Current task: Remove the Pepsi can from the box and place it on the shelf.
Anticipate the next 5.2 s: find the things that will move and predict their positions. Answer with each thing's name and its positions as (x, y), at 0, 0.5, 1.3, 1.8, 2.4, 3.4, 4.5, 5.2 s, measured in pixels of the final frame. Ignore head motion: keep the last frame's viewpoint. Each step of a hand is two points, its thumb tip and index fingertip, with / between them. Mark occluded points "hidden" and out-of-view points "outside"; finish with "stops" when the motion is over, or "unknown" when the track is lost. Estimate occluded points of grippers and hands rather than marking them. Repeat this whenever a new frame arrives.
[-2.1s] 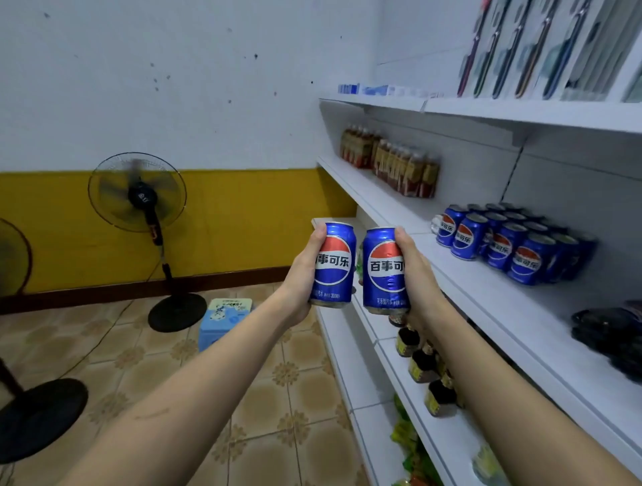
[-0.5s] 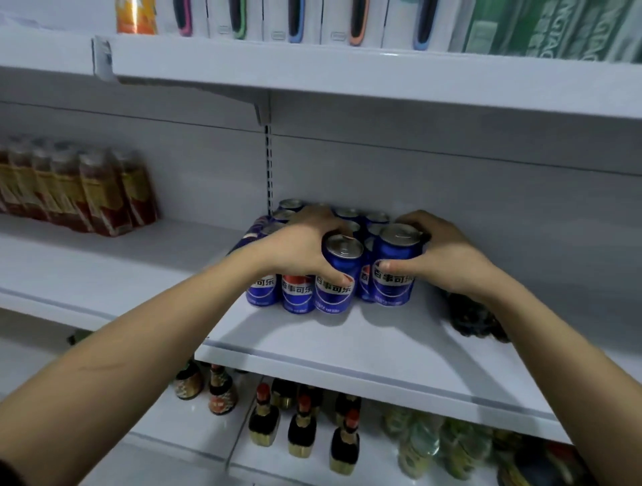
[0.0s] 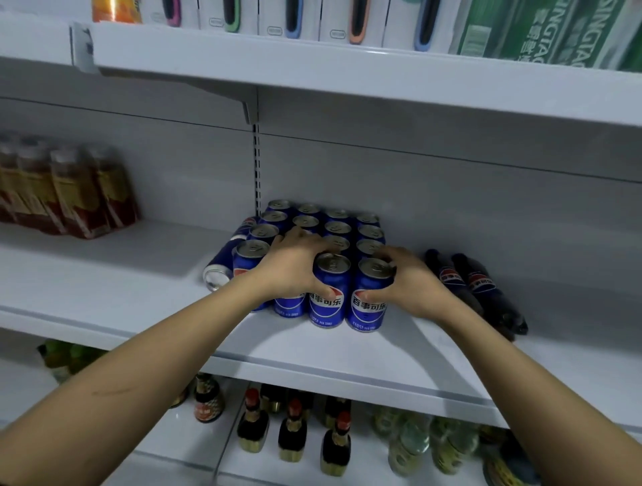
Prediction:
left hand: (340, 293)/(339, 243) (408, 278)/(397, 242) outside unknown
right hand: (358, 297)/(366, 253) (401, 265)/(411, 251) outside unknown

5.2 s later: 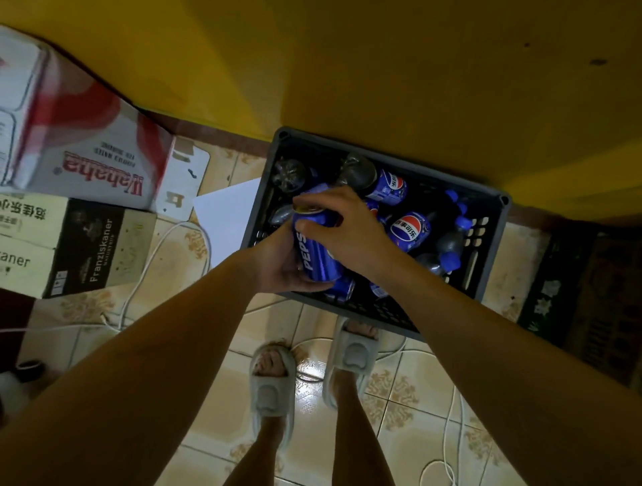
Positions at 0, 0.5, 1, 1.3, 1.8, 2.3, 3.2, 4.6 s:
blue Pepsi can: (317, 246) (276, 243) (267, 257) (265, 264) (236, 261) hidden hidden hidden
blue Pepsi can: (339, 288) (339, 288) (313, 276) (312, 277) (299, 262) hidden hidden hidden
left hand: (310, 211)/(334, 241) (294, 239)/(294, 231) (275, 255)/(282, 253) (270, 260)/(280, 261) (239, 256)/(256, 252) unknown
right hand: (300, 221)/(296, 198) (325, 208)/(321, 216) (326, 295)/(321, 258) (328, 289)/(321, 257) (279, 273)/(302, 245) unknown

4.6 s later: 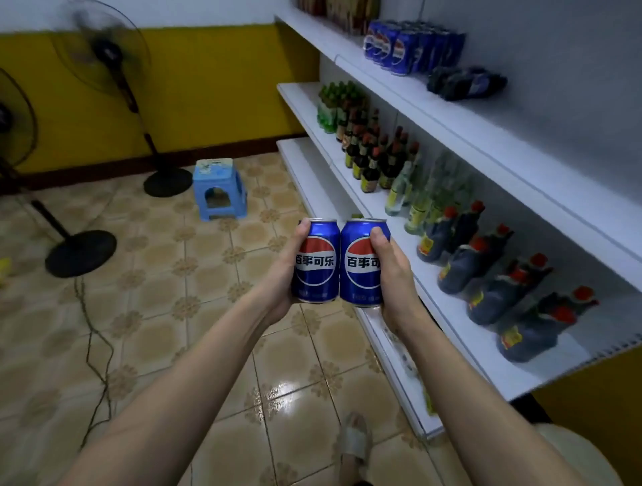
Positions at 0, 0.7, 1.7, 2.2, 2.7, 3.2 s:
blue Pepsi can: (316, 261) (301, 115) (314, 31) (348, 26) (356, 35) (357, 36)
blue Pepsi can: (364, 263) (338, 113) (340, 30) (360, 19) (362, 36) (363, 40)
left hand: (310, 221)/(333, 240) (293, 82)/(309, 104) (322, 14)/(325, 36) (353, 28)/(357, 20) (359, 39)/(369, 27) (359, 38)/(372, 27)
right hand: (371, 229)/(357, 231) (339, 85)/(328, 99) (338, 8)/(340, 22) (352, 18)/(362, 9) (357, 31)/(378, 21) (360, 36)/(377, 27)

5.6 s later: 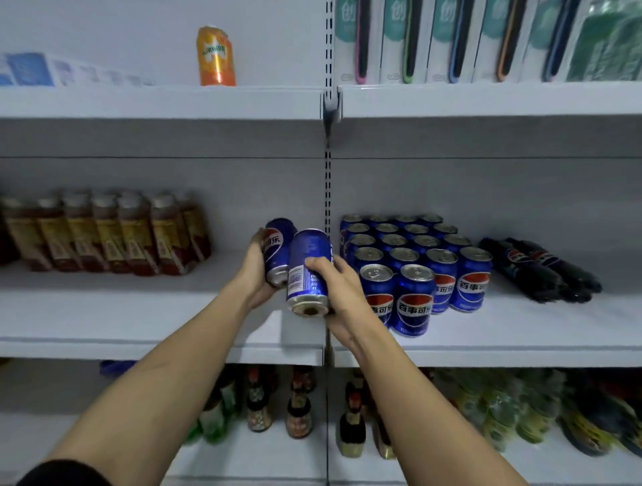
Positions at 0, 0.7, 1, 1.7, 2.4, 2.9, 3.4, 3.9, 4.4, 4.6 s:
blue Pepsi can: (279, 251) (379, 257) (418, 264) (514, 283) (476, 306) (484, 307) (484, 307) hidden hidden hidden
blue Pepsi can: (309, 272) (495, 348) (556, 370) (612, 320) (514, 306) (529, 300) (529, 300) hidden hidden hidden
left hand: (278, 230)/(290, 242) (371, 226)/(377, 240) (410, 220)/(423, 252) (516, 270)/(485, 236) (475, 303)/(454, 259) (492, 272)/(459, 235) outside outside outside outside
right hand: (302, 264)/(309, 258) (446, 288)/(448, 284) (482, 300)/(483, 290) (549, 267)/(561, 270) (478, 279)/(496, 268) (498, 252)/(511, 243) outside outside unknown

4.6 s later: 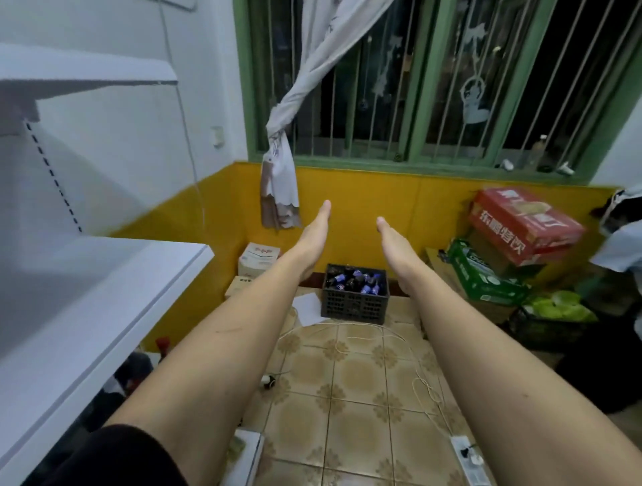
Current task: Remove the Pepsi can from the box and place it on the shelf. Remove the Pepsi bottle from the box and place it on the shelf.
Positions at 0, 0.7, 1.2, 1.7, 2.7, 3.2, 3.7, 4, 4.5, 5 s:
Pepsi bottle with blue cap: hidden hidden hidden (376, 222) (365, 280) (359, 274) (358, 230) (359, 217) (350, 216) (340, 249)
Pepsi bottle with blue cap: hidden hidden hidden hidden (373, 283) (371, 275) (374, 227) (374, 214) (362, 212) (349, 235)
left hand: (329, 200)/(328, 213) (369, 195)/(366, 205) (361, 203)/(360, 215) (371, 211)/(370, 221) (366, 283)/(362, 281) (363, 277)/(360, 278) (368, 229)/(363, 232) (362, 208)/(357, 218) (343, 206)/(355, 215) (332, 236)/(339, 247)
right hand: (381, 216)/(381, 222) (395, 212)/(394, 222) (376, 216)/(374, 225) (379, 235)/(382, 244) (366, 281)/(373, 285) (366, 277)/(372, 274) (374, 223)/(372, 226) (372, 205)/(366, 214) (354, 201)/(349, 217) (337, 224)/(336, 242)

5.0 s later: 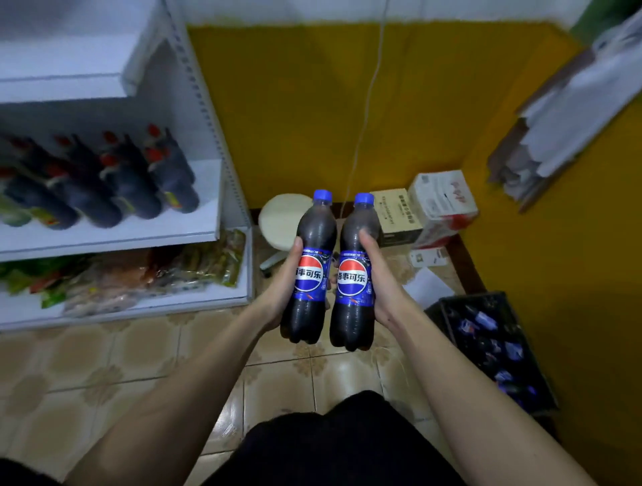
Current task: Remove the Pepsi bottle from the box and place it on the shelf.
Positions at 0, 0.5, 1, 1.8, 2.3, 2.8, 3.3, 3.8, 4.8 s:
Pepsi bottle with blue cap: (311, 271) (45, 286) outside outside outside outside outside outside hidden
Pepsi bottle with blue cap: (355, 276) (110, 270) outside outside outside outside outside outside hidden
left hand: (305, 238)/(333, 269) outside/(85, 270) outside outside outside outside outside outside outside
right hand: (353, 235)/(335, 256) (55, 226)/(77, 251) outside outside outside outside outside outside outside

